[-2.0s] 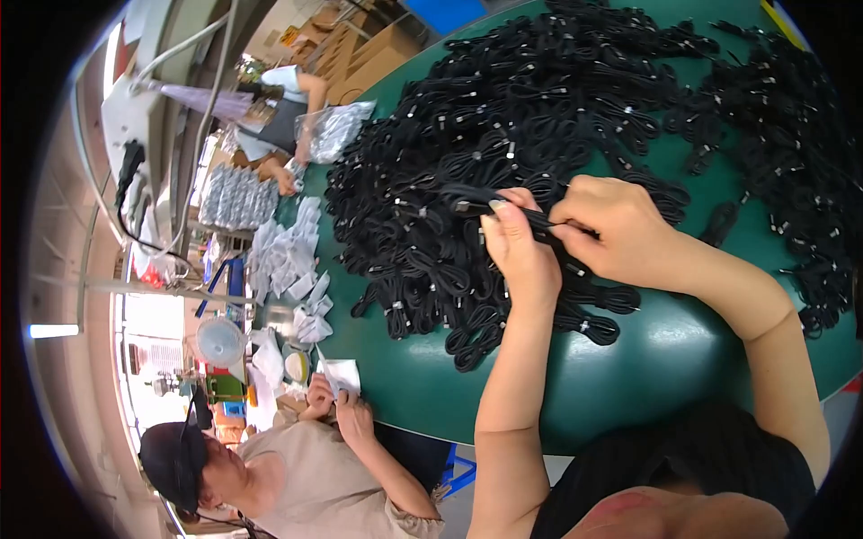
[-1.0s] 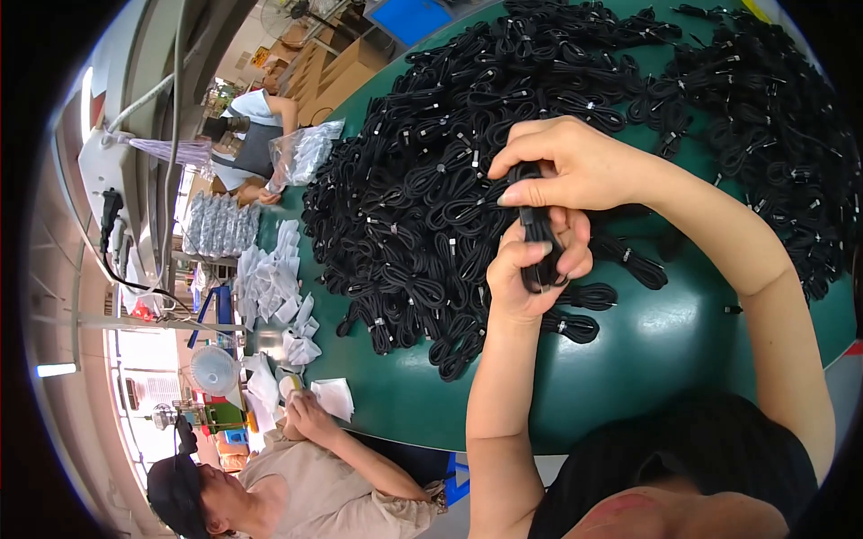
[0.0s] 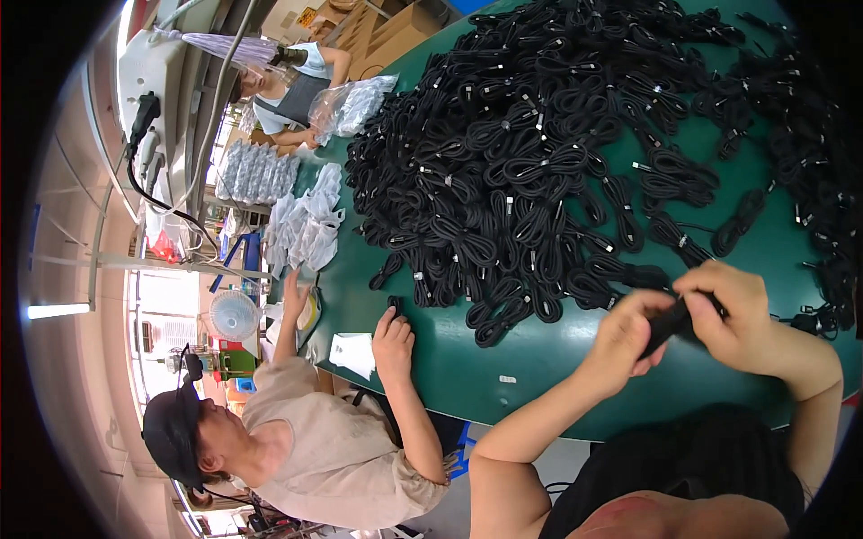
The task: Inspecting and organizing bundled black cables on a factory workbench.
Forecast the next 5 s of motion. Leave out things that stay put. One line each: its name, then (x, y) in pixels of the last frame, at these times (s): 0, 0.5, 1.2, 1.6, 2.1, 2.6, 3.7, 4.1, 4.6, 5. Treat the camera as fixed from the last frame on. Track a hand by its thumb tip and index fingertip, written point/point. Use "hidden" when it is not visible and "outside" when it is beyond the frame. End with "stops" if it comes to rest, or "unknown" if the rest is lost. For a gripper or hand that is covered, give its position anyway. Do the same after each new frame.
bundled black cable: (674, 319) (668, 293) (678, 296) (674, 299) (677, 298) (684, 321) (579, 248) hidden hidden hidden
bundled black cable: (738, 222) (738, 222) (738, 222) (738, 222) (738, 222) (738, 222) (738, 222) (738, 222) (718, 255) (678, 242)
left hand: (654, 312)/(671, 332) (645, 303)/(638, 269) (654, 325)/(660, 282) (669, 340)/(650, 286) (671, 334)/(660, 289) (673, 347)/(686, 336) (573, 275)/(579, 251) (495, 249)/(449, 232) (714, 285)/(714, 209) (678, 245)/(687, 214)
right hand: (690, 302)/(682, 287) (698, 260)/(696, 262) (693, 261)/(695, 265) (691, 254)/(684, 278) (691, 258)/(689, 275) (672, 329)/(651, 309) (717, 266)/(713, 239) (785, 227)/(774, 191) (752, 267)/(744, 249) (713, 273)/(715, 230)

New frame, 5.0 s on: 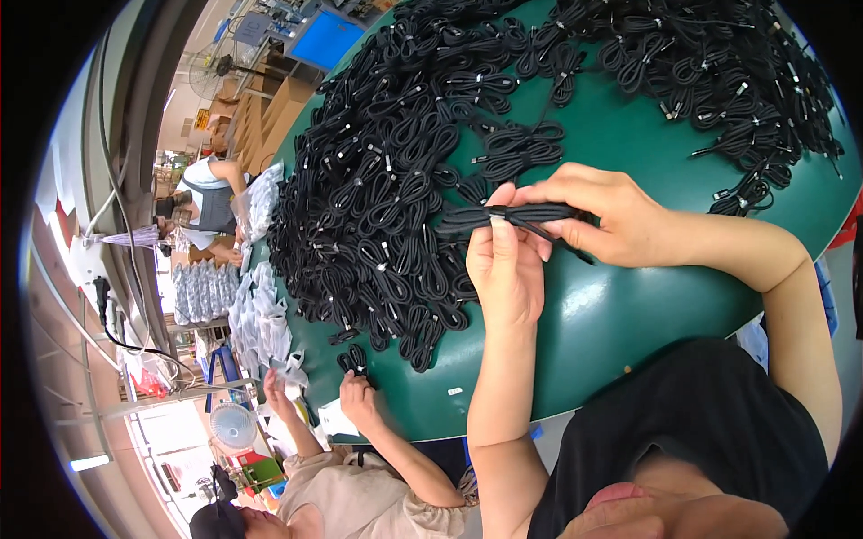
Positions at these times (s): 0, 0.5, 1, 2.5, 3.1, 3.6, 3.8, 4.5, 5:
bundled black cable: (510, 216) (497, 233) (501, 229) (543, 221) (536, 252) (536, 267) (535, 265) (574, 277) (440, 269)
left hand: (498, 222)/(510, 186) (508, 226)/(510, 209) (497, 230)/(520, 205) (554, 243)/(553, 231) (505, 251)/(543, 250) (508, 247)/(556, 252) (497, 255)/(547, 255) (559, 280)/(579, 279) (426, 296)/(397, 271)
right hand: (555, 225)/(531, 188) (573, 228)/(569, 222) (566, 241)/(568, 232) (548, 203)/(532, 185) (574, 224)/(574, 214) (569, 262)/(564, 250) (576, 245)/(568, 235) (573, 266)/(567, 249) (703, 236)/(685, 206)

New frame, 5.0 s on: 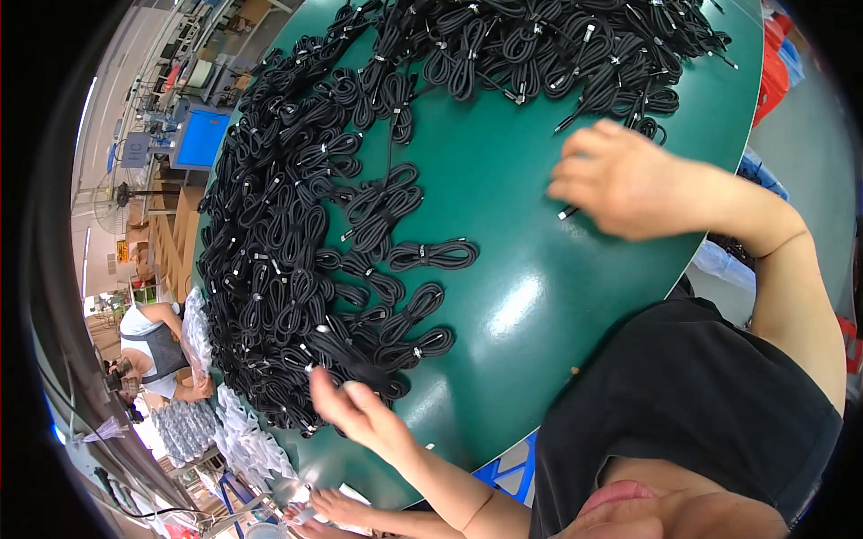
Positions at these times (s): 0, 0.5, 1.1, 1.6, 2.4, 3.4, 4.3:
bundled black cable: (645, 132) (495, 147) (375, 271) (378, 286) (375, 271) (380, 266) (384, 269)
left hand: (350, 386)/(318, 371) (475, 273)/(460, 251) (396, 280)/(395, 253) (373, 289)/(385, 263) (388, 282)/(368, 264) (381, 307)/(397, 261) (345, 292)/(366, 269)
right hand: (601, 210)/(569, 189) (495, 168)/(465, 138) (344, 234)/(340, 218) (368, 271)/(390, 262) (359, 264)/(366, 216) (375, 245)/(329, 237) (382, 235)/(373, 233)

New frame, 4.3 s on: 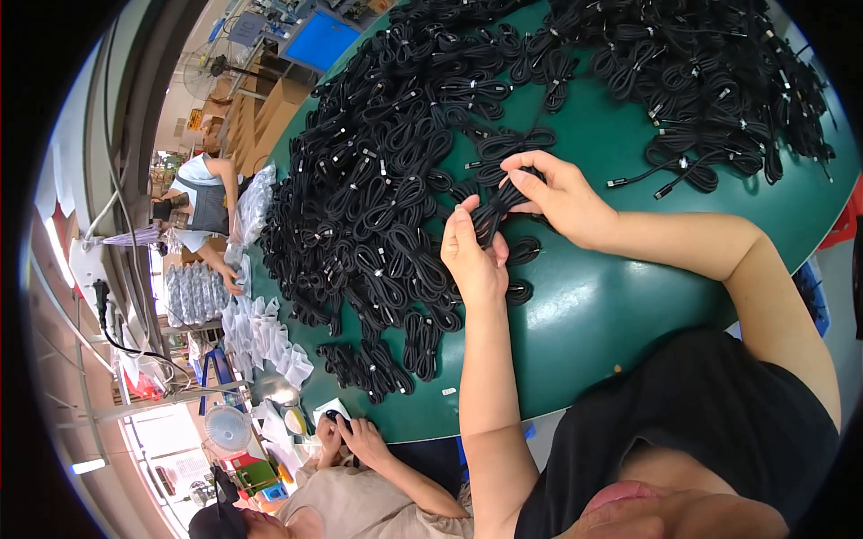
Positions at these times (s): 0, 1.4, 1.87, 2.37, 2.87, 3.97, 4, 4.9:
bundled black cable: (499, 206) (420, 267) (420, 267) hidden hidden hidden hidden hidden
bunch of black cable bundles: (511, 147) (511, 147) (511, 147) (506, 145) (472, 187) hidden hidden hidden
bundled black cable: hidden hidden hidden hidden hidden (425, 152) (426, 150) (435, 193)
left hand: (452, 212)/(477, 201) (561, 226)/(538, 184) (534, 220)/(517, 190) (547, 209)/(529, 171) (485, 228)/(473, 218) (418, 169)/(427, 134) (425, 169)/(434, 132) (385, 179)/(440, 168)
right hand: (514, 175)/(503, 171) (542, 165)/(530, 157) (533, 176)/(521, 164) (531, 160)/(528, 139) (497, 160)/(506, 148) (473, 160)/(467, 152) (472, 159)/(468, 152) (472, 165)/(431, 149)

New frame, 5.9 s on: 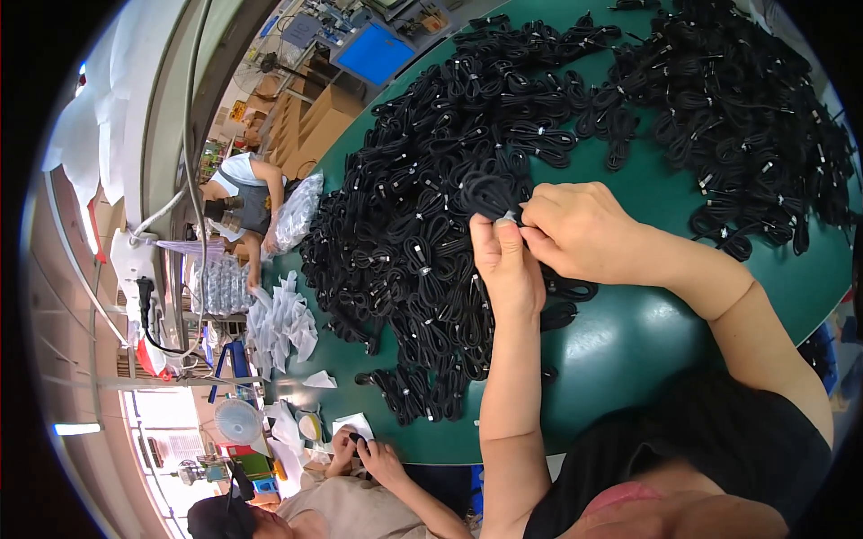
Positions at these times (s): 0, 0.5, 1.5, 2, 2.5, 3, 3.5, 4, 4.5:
bundled black cable: (502, 209) (528, 270) (555, 293) (573, 293) (579, 292) hidden hidden hidden hidden
bundled black cable: (619, 139) (619, 139) (619, 139) (619, 139) (619, 139) (603, 137) (568, 275) (534, 300) (549, 300)
left hand: (500, 220)/(495, 204) (543, 286)/(533, 238) (510, 303)/(556, 293) (550, 311)/(557, 288) (543, 310)/(553, 289) (483, 304)/(496, 274) (594, 308)/(569, 272) (527, 308)/(526, 277) (534, 309)/(552, 283)
right hand: (531, 239)/(542, 227) (525, 248)/(513, 218) (557, 263)/(553, 261) (572, 268)/(575, 244) (593, 276)/(588, 255) (608, 156)/(591, 143) (579, 290)/(560, 255) (588, 318)/(577, 292) (594, 333)/(591, 321)

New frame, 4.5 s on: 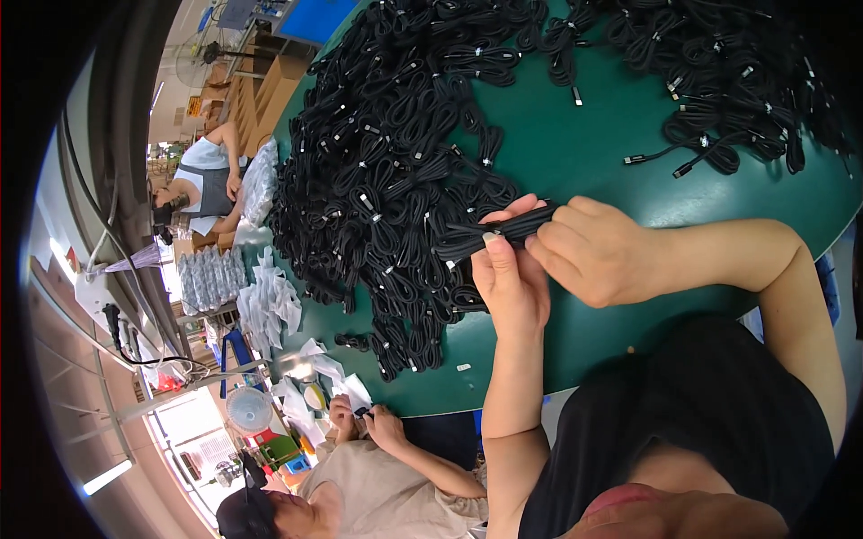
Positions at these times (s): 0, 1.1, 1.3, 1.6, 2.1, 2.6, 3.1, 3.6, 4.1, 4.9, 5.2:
bundled black cable: (496, 232) (542, 243) (553, 234) (560, 256) hidden hidden hidden hidden hidden hidden hidden
bundled black cable: hidden hidden hidden hidden (539, 45) (479, 229) (492, 234) (533, 242) (530, 233) (542, 268) (535, 260)
left hand: (483, 243)/(504, 211) (540, 252)/(545, 226) (545, 256)/(560, 225) (528, 279)/(567, 263) (468, 267)/(483, 224) (466, 239)/(464, 204) (494, 244)/(491, 207) (504, 243)/(542, 218) (534, 258)/(523, 217) (558, 274)/(540, 247) (537, 273)/(519, 252)
right hand: (560, 264)/(554, 250) (531, 235)/(509, 200) (534, 214)/(527, 207) (547, 244)/(524, 237) (537, 66)/(527, 45) (552, 221)/(561, 211) (554, 245)/(544, 236) (526, 216)/(514, 199) (508, 187)/(488, 168) (564, 248)/(557, 248) (572, 267)/(529, 221)

